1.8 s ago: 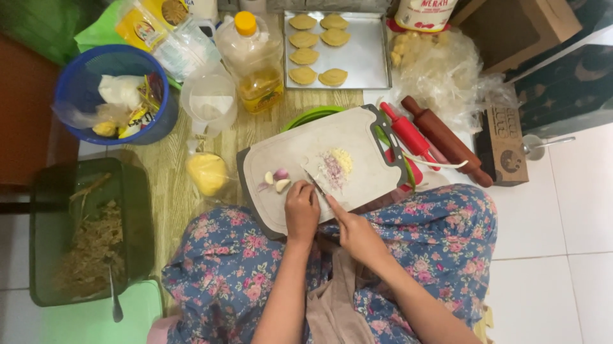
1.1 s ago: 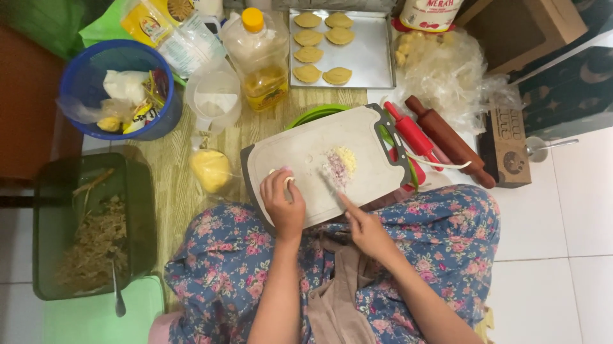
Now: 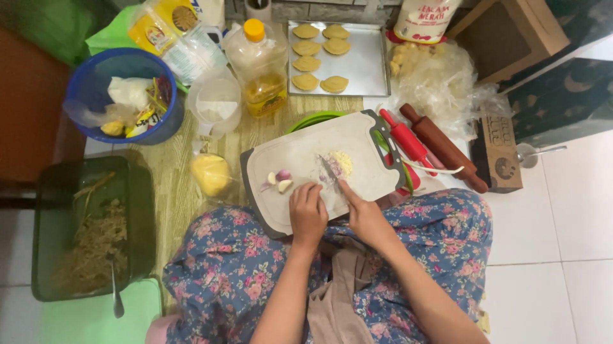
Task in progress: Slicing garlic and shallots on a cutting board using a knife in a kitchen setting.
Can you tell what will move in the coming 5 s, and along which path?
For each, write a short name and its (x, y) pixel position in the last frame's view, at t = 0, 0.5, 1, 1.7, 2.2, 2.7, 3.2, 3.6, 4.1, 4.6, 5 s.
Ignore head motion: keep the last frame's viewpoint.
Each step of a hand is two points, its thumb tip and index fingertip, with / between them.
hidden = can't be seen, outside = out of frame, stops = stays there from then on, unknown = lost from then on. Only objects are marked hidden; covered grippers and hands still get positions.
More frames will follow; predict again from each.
small kitchen knife: (334, 176) (330, 182) (331, 181) (330, 185) (329, 183) (339, 178) (340, 174) (328, 182) (331, 186) (325, 193) (334, 178)
left hand: (318, 196)/(323, 187) (319, 196)/(330, 176) (320, 197)/(330, 173) (313, 197)/(315, 178) (293, 188)/(295, 172) (271, 189)/(269, 188) (311, 189)/(316, 186) (319, 191)/(322, 189) (305, 184)/(308, 184) (304, 184)/(307, 183) (311, 186)/(314, 183)
right hand: (349, 203)/(335, 179) (343, 212)/(332, 187) (344, 214)/(333, 188) (346, 217)/(333, 190) (345, 216)/(331, 187) (353, 204)/(340, 180) (353, 200)/(341, 177) (345, 219)/(332, 187) (351, 211)/(335, 187) (350, 217)/(330, 195) (349, 208)/(337, 182)

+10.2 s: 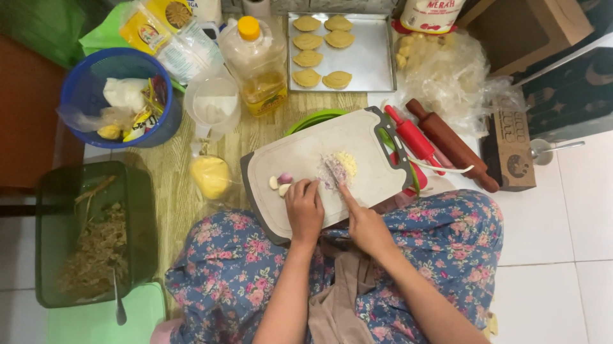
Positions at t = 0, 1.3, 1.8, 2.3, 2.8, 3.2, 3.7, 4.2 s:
small kitchen knife: (338, 182) (329, 186) (338, 198) (328, 193) (348, 182) (341, 177) (341, 173) (335, 183)
left hand: (315, 189)/(319, 183) (306, 190)/(308, 183) (302, 188)/(303, 184) (301, 188)/(301, 182) (308, 191)/(309, 183) (318, 191)/(323, 184) stops
right hand: (352, 213)/(340, 184) (353, 212)/(333, 188) (367, 215)/(350, 201) (355, 210)/(335, 195) (370, 206)/(353, 187) (354, 205)/(342, 180) (351, 197)/(341, 173) (351, 216)/(338, 185)

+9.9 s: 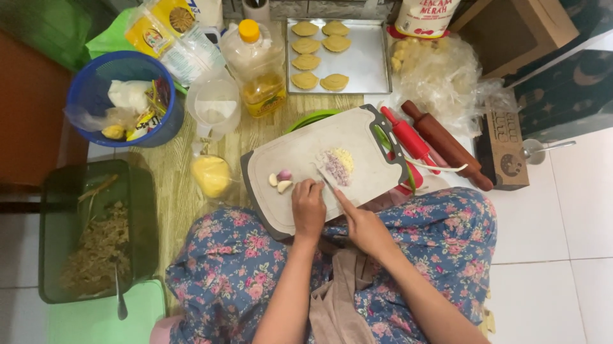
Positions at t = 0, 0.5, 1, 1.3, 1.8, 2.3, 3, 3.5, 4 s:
right hand: (348, 214)/(335, 190) (338, 209)/(325, 185) (348, 224)/(336, 199) (338, 208)/(325, 184) (346, 221)/(333, 197) (345, 218)/(332, 196) (342, 215)/(328, 191) (348, 220)/(333, 196) (352, 220)/(337, 196)

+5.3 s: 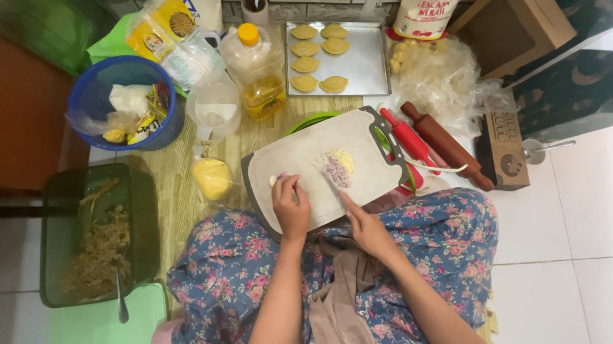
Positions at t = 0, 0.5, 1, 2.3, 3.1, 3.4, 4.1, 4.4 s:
small kitchen knife: (337, 189) (339, 180) (340, 178) (335, 183) (340, 181) (337, 185) (340, 184) (344, 176)
left hand: (295, 183)/(301, 176) (299, 186)/(307, 179) (311, 192)/(317, 180) (319, 197)/(322, 186) stops
right hand: (351, 215)/(339, 193) (348, 205)/(340, 183) (351, 205)/(338, 179) (349, 210)/(337, 186) (352, 212)/(342, 187) (350, 217)/(338, 188) (353, 215)/(342, 187) (355, 204)/(344, 180)

